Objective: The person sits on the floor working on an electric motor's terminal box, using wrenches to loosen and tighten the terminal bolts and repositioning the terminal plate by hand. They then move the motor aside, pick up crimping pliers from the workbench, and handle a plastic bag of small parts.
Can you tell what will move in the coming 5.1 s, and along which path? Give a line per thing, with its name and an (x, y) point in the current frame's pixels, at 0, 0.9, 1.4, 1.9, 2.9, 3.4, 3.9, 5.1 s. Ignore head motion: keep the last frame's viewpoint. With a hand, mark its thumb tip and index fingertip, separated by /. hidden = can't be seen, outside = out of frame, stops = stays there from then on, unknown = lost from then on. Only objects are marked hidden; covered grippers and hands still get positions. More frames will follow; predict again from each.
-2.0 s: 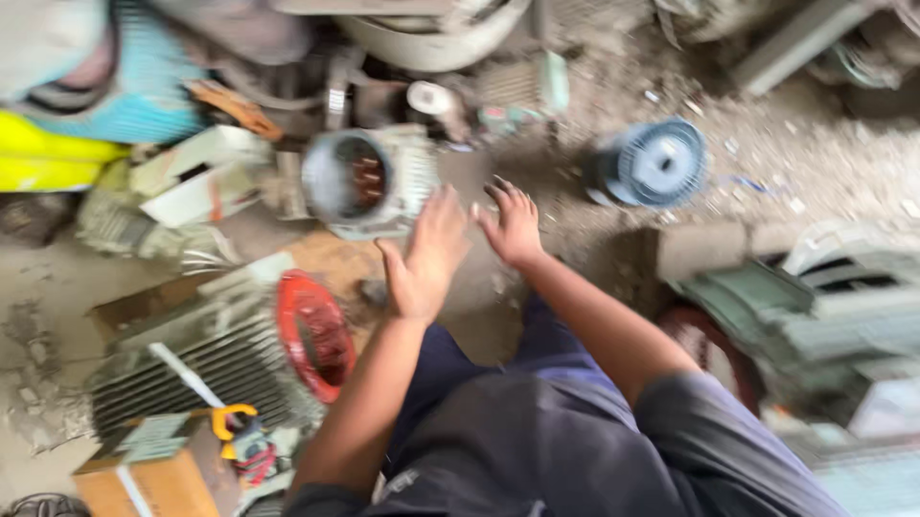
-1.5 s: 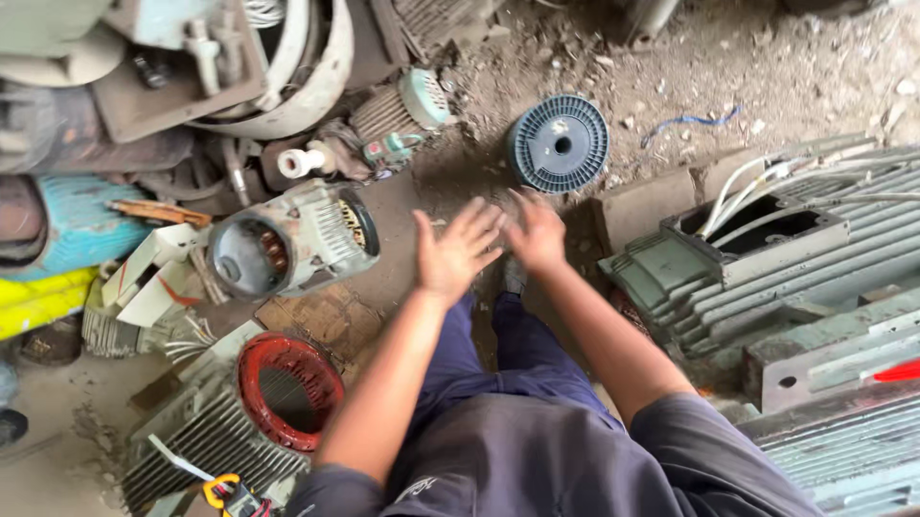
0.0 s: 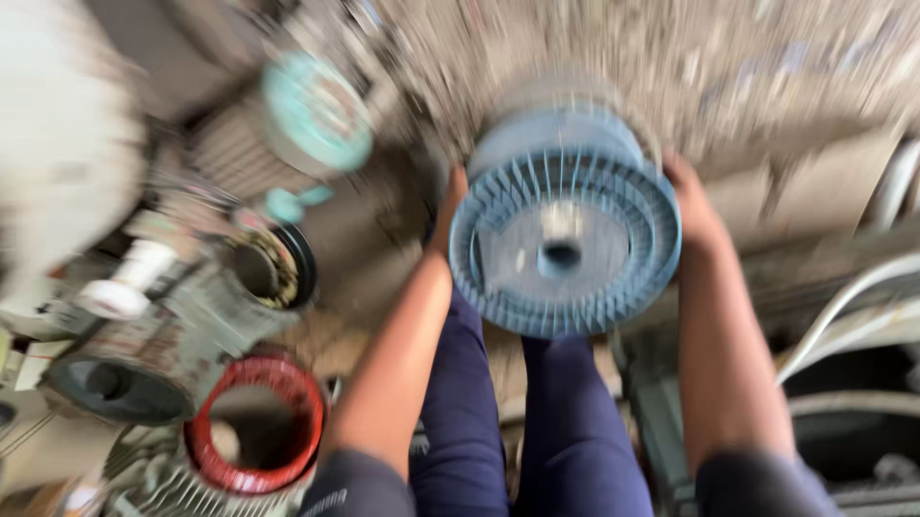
dark blue spool stack with white labels: hidden hidden (446, 415) (446, 415) (446, 415) (448, 450) outside hidden
left hand: (459, 155)/(512, 161) outside unknown

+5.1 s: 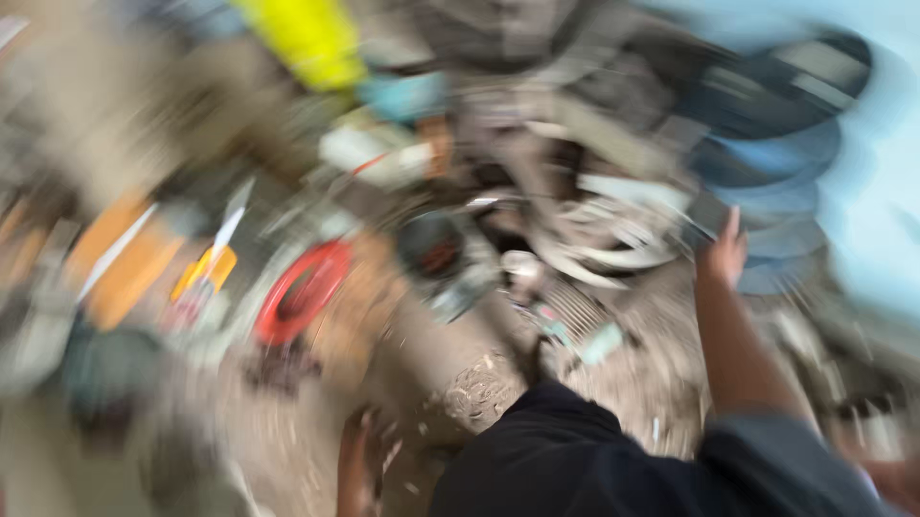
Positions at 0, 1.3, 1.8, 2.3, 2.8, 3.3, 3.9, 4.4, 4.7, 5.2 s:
left hand: (364, 417)/(367, 405) outside outside outside outside outside outside outside outside outside
right hand: (700, 228)/(730, 198) outside outside outside outside outside outside outside outside outside

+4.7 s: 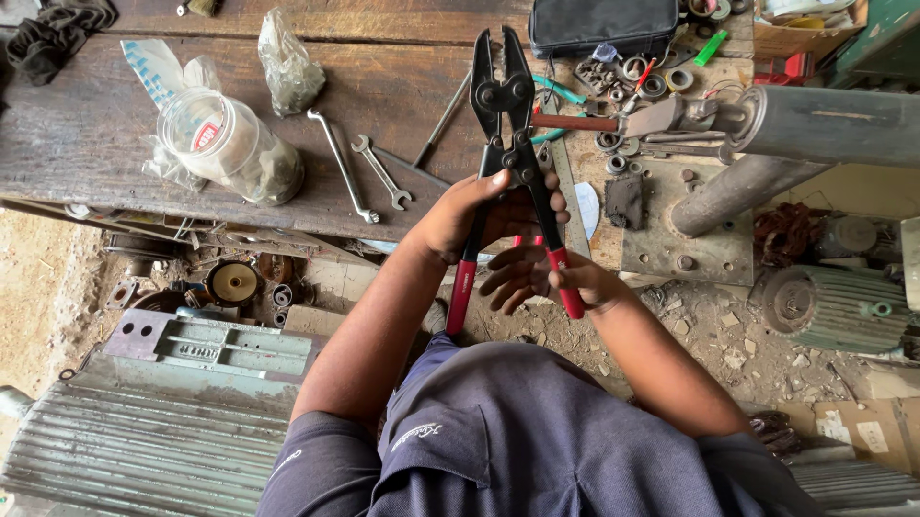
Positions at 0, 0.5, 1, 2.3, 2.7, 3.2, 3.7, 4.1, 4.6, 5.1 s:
black crimping pliers with red handles: (509, 169) (522, 204) (512, 176) (517, 160) (520, 156) (491, 182) (489, 153) (432, 122) (307, 80) (307, 80)
clear plastic bag of small metal parts: (289, 66) (289, 66) (289, 66) (289, 66) (289, 66) (289, 66) (289, 66) (289, 66) (297, 62) outside
white plastic bag with blue print: (165, 75) (165, 75) (165, 75) (165, 75) (165, 75) (165, 75) (165, 75) (165, 75) (188, 94) (148, 88)
left hand: (501, 172)/(554, 177) (516, 224)/(549, 211) (509, 174)/(528, 187) (506, 163)/(529, 181) (506, 162)/(533, 178) (477, 166)/(491, 169) (484, 196)/(476, 185) (269, 239)/(283, 218) (229, 153)/(175, 115) (124, 122)/(106, 119)
right hand: (556, 279)/(493, 264) (575, 301)/(515, 290) (521, 279)/(499, 245) (528, 283)/(499, 271) (531, 284)/(491, 263) (503, 271)/(493, 228) (491, 202)/(494, 181) (469, 221)/(483, 173) (328, 89)/(336, 27) outside

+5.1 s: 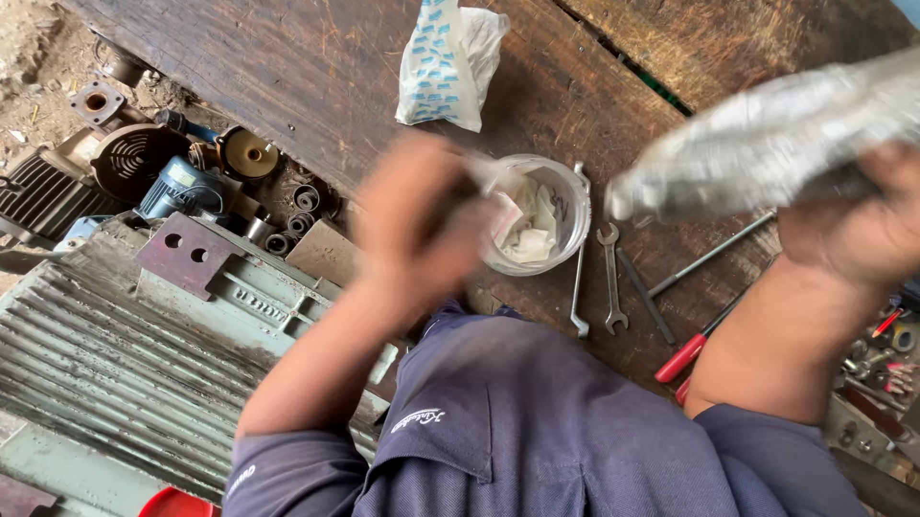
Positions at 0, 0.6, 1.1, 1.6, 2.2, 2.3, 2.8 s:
clear plastic bag of small metal parts: (762, 144) (605, 188) (613, 191) (584, 187) (522, 155) (545, 160) (583, 170)
small metal ring terminal: hidden (620, 281) (620, 281) (596, 293) (614, 261) (583, 255) hidden
left hand: (479, 202)/(457, 184) (509, 257)/(526, 183) (543, 255)/(557, 161) (520, 212)/(535, 169) (492, 195)/(515, 165) (510, 209)/(525, 168) (541, 233)/(544, 156)
right hand: (835, 157)/(833, 113) (624, 220)/(608, 204) (595, 217)/(604, 183) (603, 300)/(601, 270) (614, 270)/(625, 266) (586, 260)/(602, 251) (537, 239)/(565, 181)

